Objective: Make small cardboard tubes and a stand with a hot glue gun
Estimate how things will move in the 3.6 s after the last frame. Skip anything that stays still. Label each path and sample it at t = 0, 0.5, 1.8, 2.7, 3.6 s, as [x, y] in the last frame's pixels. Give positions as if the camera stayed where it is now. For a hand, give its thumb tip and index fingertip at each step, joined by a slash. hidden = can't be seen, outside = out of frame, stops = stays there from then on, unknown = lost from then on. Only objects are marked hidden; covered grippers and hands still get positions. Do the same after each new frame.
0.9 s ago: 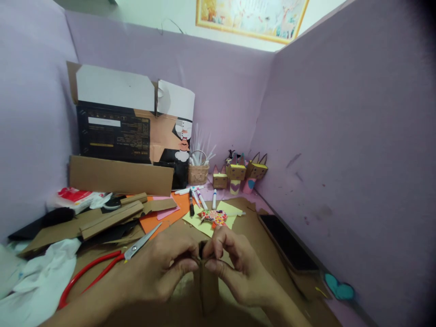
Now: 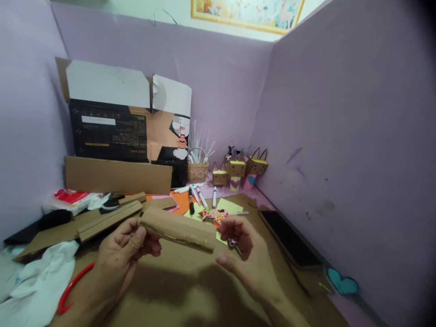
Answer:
brown cardboard tube: [178, 231] [185, 231] [177, 231] [193, 249] [183, 242]
left hand: [152, 229]/[152, 227] [165, 238]/[162, 236] [164, 237]/[159, 238] [177, 262]/[179, 242] [173, 246]/[168, 245]
right hand: [217, 254]/[222, 228] [214, 250]/[219, 225] [213, 244]/[227, 207] [204, 260]/[210, 236] [206, 257]/[210, 219]

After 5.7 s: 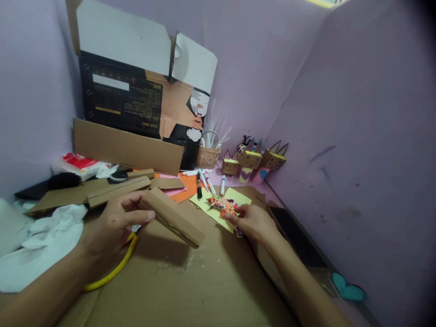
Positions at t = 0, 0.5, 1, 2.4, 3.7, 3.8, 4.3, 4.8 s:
brown cardboard tube: hidden [172, 235] [158, 274] [164, 297] [195, 231] [195, 230] [207, 254] [209, 255]
colorful patterned hot glue gun: [227, 208] [248, 198] [216, 284] [210, 293] [230, 200] [231, 202] [236, 205] [236, 205]
right hand: [232, 214]/[238, 217] [242, 214]/[235, 213] [227, 306]/[211, 273] [221, 312]/[209, 279] [230, 209]/[237, 215] [234, 205]/[236, 210] [203, 242]/[190, 221] [203, 246]/[204, 227]

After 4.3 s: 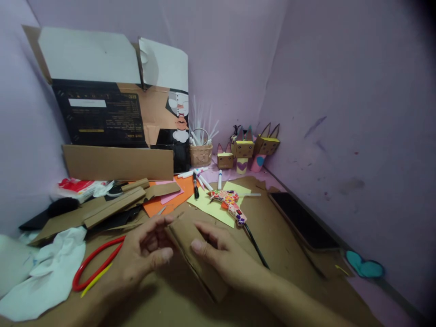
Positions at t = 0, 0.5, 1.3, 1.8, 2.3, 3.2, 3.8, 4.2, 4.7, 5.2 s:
brown cardboard tube: [198, 257] [201, 257] [196, 263] [191, 269] [197, 280] [208, 253] [207, 230] [197, 245] [191, 258] [188, 240]
left hand: [174, 248]/[177, 224] [179, 230]/[180, 235] [190, 246]/[183, 243] [189, 247]/[179, 256] [199, 258]/[194, 265] [206, 263]/[186, 282] [186, 241]/[183, 259] [181, 247]/[170, 264] [181, 248]/[167, 263] [170, 226]/[160, 245]
right hand: [189, 245]/[177, 225] [193, 249]/[195, 229] [189, 244]/[184, 240] [187, 253]/[177, 241] [196, 237]/[200, 231] [210, 215]/[216, 214] [223, 202]/[227, 202] [203, 230]/[207, 223] [198, 243]/[203, 255] [206, 224]/[216, 236]

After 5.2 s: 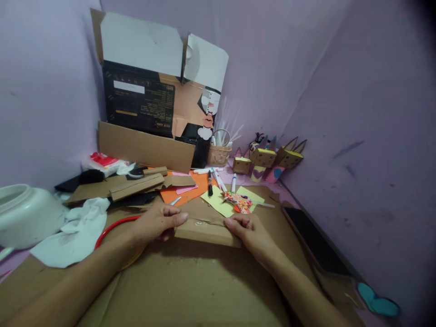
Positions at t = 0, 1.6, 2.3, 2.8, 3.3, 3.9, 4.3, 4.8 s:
brown cardboard tube: [204, 232] [198, 244] [203, 245] [199, 245] [199, 233] [206, 230] [205, 234] [202, 222]
crumpled white tissue: [76, 231] hidden [181, 261] [147, 235] [111, 206] [79, 217] stops
right hand: [223, 220]/[230, 234] [213, 231]/[222, 247] [213, 236]/[222, 251] [214, 233]/[225, 249] [219, 224]/[220, 238] [219, 224]/[219, 240] [218, 227]/[220, 243] [223, 218]/[223, 233]

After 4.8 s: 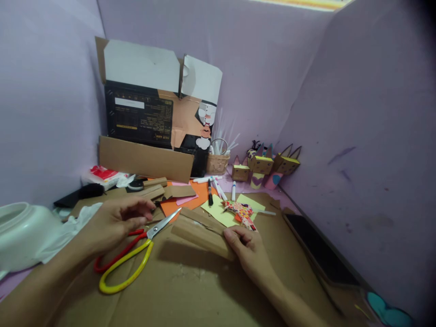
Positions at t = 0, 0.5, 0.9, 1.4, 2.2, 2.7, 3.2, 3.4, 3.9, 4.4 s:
brown cardboard tube: [204, 233] [207, 227] [208, 226] [204, 225] [198, 275] [201, 267] [205, 262] [205, 256] [203, 276] [187, 283]
left hand: [152, 216]/[154, 210] [175, 220]/[173, 219] [173, 224]/[165, 231] [170, 212]/[161, 221] [181, 254]/[191, 246] [175, 293]/[185, 290] [182, 285]/[180, 292] [178, 277]/[183, 259] [181, 272]/[203, 254] [196, 258]/[201, 232]
right hand: [225, 229]/[225, 245] [228, 222]/[226, 241] [228, 222]/[221, 235] [228, 226]/[225, 243] [209, 313]/[194, 253] [206, 294]/[199, 245] [209, 279]/[204, 247] [212, 272]/[207, 240] [215, 274]/[205, 245] [198, 295]/[191, 299]

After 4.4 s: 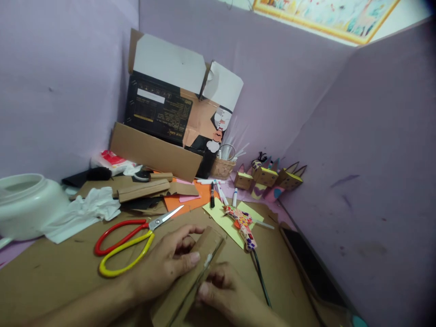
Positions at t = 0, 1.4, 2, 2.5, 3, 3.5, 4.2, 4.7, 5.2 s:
brown cardboard tube: [191, 277] outside outside outside outside outside outside [202, 256] [203, 258]
left hand: [203, 255]/[206, 231] [209, 314]/[192, 324] [200, 307]/[189, 320] [190, 312]/[190, 319] [189, 311]/[190, 318] [188, 304]/[192, 320] [200, 312]/[190, 318] [204, 276]/[202, 237] [194, 268]/[199, 263]
right hand: [202, 290]/[192, 293] outside/[210, 313] [203, 321]/[207, 306] [201, 325]/[205, 321] outside/[208, 322] [198, 323]/[207, 312] [195, 320]/[200, 320] [223, 250]/[228, 256] [217, 254]/[216, 256]

